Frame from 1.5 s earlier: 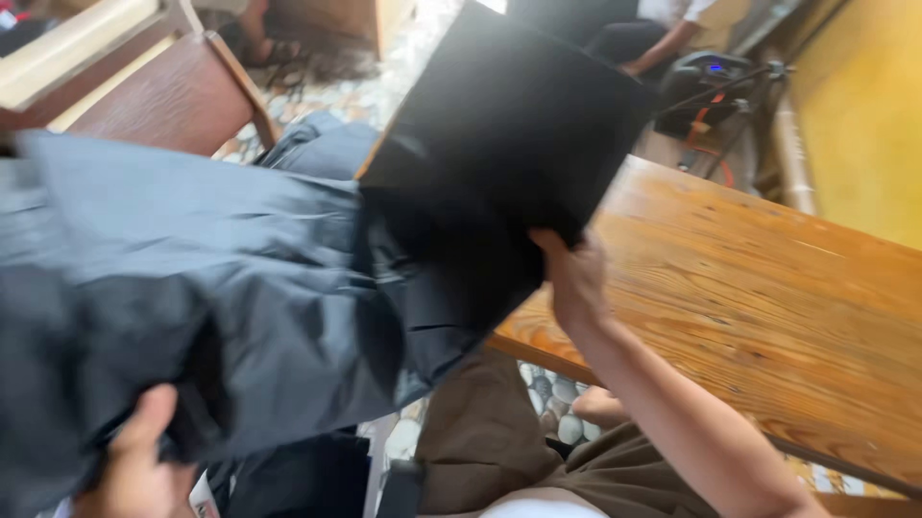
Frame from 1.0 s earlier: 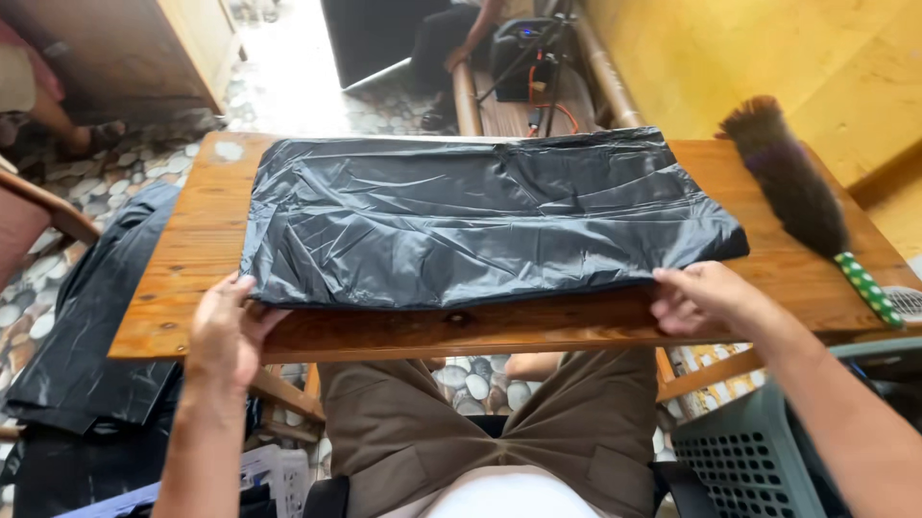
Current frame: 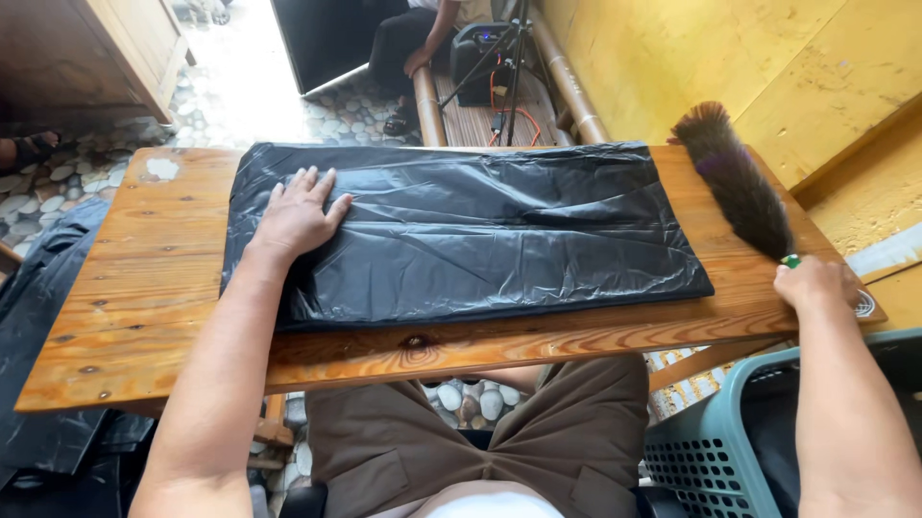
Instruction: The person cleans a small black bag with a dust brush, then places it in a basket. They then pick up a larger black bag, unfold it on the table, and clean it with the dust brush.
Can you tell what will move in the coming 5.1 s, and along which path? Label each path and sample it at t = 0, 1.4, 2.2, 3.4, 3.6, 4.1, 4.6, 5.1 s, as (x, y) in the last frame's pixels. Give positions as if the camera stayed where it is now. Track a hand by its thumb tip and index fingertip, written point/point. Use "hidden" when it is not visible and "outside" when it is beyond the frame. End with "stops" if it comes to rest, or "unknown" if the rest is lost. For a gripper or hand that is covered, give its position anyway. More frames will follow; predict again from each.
feather duster with green handle: (749, 201) (548, 241) (348, 281) (752, 206) stops
left hand: (350, 198)/(332, 169) (298, 170)/(295, 159) (270, 163)/(284, 160) (326, 219)/(343, 212) (352, 239)/(358, 234) (332, 254)/(337, 245) (212, 332)/(190, 256) (196, 300)/(220, 254)
right hand: (781, 265)/(809, 269) (559, 324)/(554, 302) (424, 374)/(409, 328) (675, 247)/(680, 199) (561, 312)/(532, 253) (521, 293)/(498, 271) (529, 277)/(504, 266) (514, 305)/(496, 271)

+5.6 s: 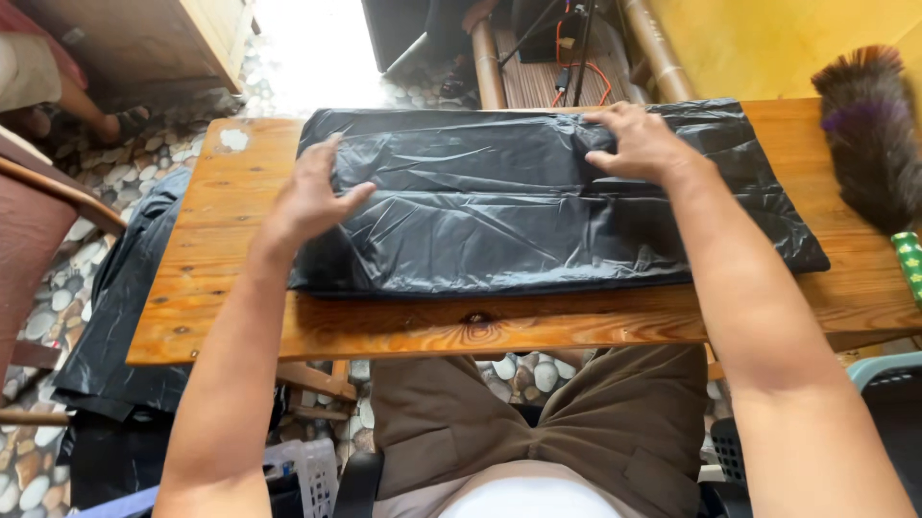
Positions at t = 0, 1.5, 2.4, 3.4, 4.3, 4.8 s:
large folded black bag: (540, 199) (518, 201) (521, 209) (526, 195) stops
feather duster with green handle: (882, 173) (882, 173) (882, 173) (602, 203) (453, 257) (587, 220)
left hand: (376, 199)/(346, 150) (353, 173)/(345, 145) (414, 303)/(404, 253) (421, 275)/(404, 235) (414, 272)/(395, 250) (403, 256)/(397, 245)
right hand: (589, 166)/(587, 125) (678, 128)/(677, 112) (671, 308)/(660, 265) (598, 271)/(594, 256) (537, 349)/(518, 303) (591, 326)/(585, 289)

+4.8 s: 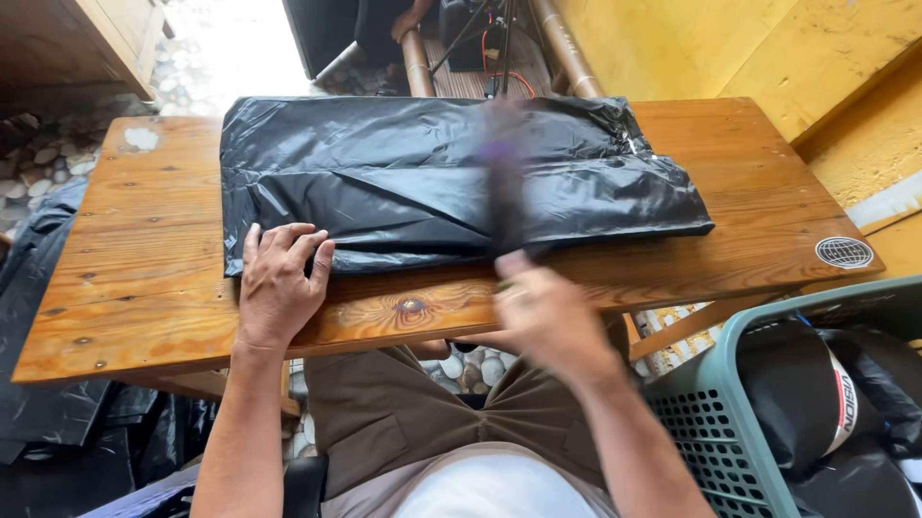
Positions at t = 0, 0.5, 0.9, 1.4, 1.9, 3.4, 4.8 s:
large folded black bag: (449, 180) (449, 180) (449, 180) (449, 180) (449, 180) (471, 169) (460, 192)
feather duster with green handle: (506, 201) (620, 193) (306, 270) (684, 188) (453, 182) (703, 104) (703, 104)
left hand: (332, 245)/(326, 236) (326, 252)/(325, 242) (317, 259)/(310, 248) (327, 253)/(326, 241) (325, 255)/(326, 241) (293, 120)/(257, 95) (274, 150)/(198, 123)
right hand: (514, 297)/(508, 266) (609, 265)/(616, 238) (393, 337)/(375, 298) (633, 254)/(650, 236) (528, 256)/(510, 227) (643, 118)/(692, 61) (635, 157)/(633, 151)

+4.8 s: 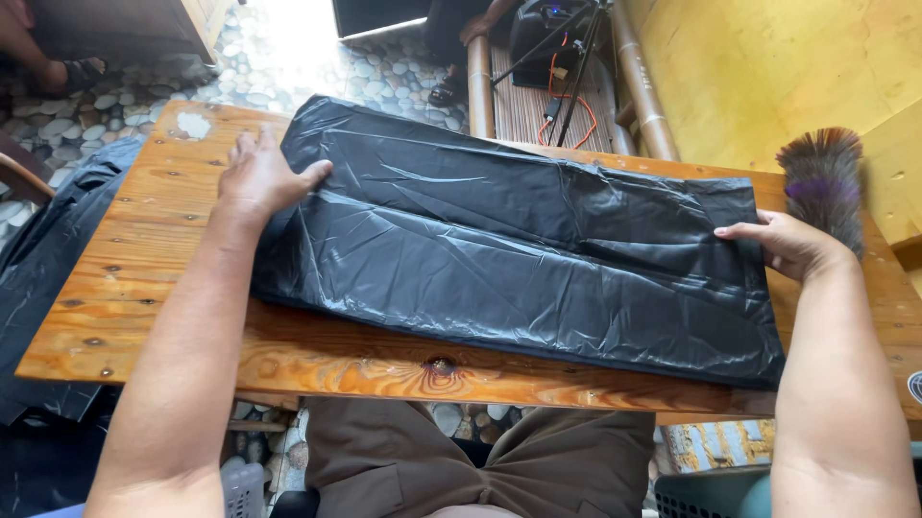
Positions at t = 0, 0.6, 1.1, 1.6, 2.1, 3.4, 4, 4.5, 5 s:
large folded black bag: (519, 248) (520, 260) (521, 251) (510, 258) (544, 111) (527, 322) stops
feather duster with green handle: (827, 201) (827, 201) (827, 201) (827, 201) (827, 201) (497, 308) (318, 384) (715, 328) (639, 328)
left hand: (332, 167)/(261, 125) (333, 171)/(280, 183) (337, 145)/(332, 152) (329, 157)/(323, 157) (239, 99)/(223, 68) (312, 290)/(289, 243) (284, 270)/(258, 234) (309, 282)/(294, 243) (305, 287)/(287, 241)
right hand: (717, 240)/(713, 230) (714, 246)/(714, 230) (718, 245)/(715, 236) (715, 243)/(711, 230) (877, 137)/(912, 115) (507, 426)/(515, 371) (412, 490)/(397, 417) (635, 404)/(648, 371) (615, 403)/(636, 396)

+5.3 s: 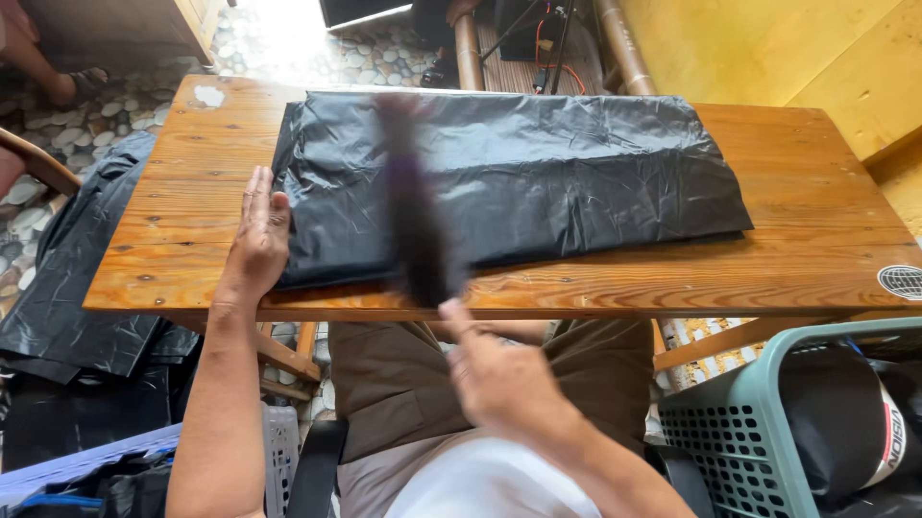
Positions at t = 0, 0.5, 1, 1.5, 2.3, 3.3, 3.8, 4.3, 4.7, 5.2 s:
large folded black bag: (504, 181) (504, 181) (504, 181) (504, 181) (499, 180) (505, 197) (510, 198) (522, 58) (506, 163) (510, 168)
feather duster with green handle: (418, 230) (381, 227) (599, 173) (733, 166) (813, 148) (742, 103) stops
left hand: (282, 197)/(262, 173) (300, 204)/(264, 171) (327, 223)/(293, 191) (327, 225)/(299, 193) (318, 144)/(259, 150) (336, 137)/(331, 136) (318, 144)/(319, 131) (232, 24)/(224, 3) (249, 204)/(320, 178) (385, 214)/(374, 175)
right hand: (471, 343)/(471, 290) (485, 331)/(469, 276) (591, 295)/(600, 244) (712, 240)/(727, 215) (826, 237)/(864, 229) (703, 160)/(710, 157) (712, 171)/(710, 154) (811, 72)/(826, 44) (781, 170)/(740, 158) (560, 141)/(549, 87)

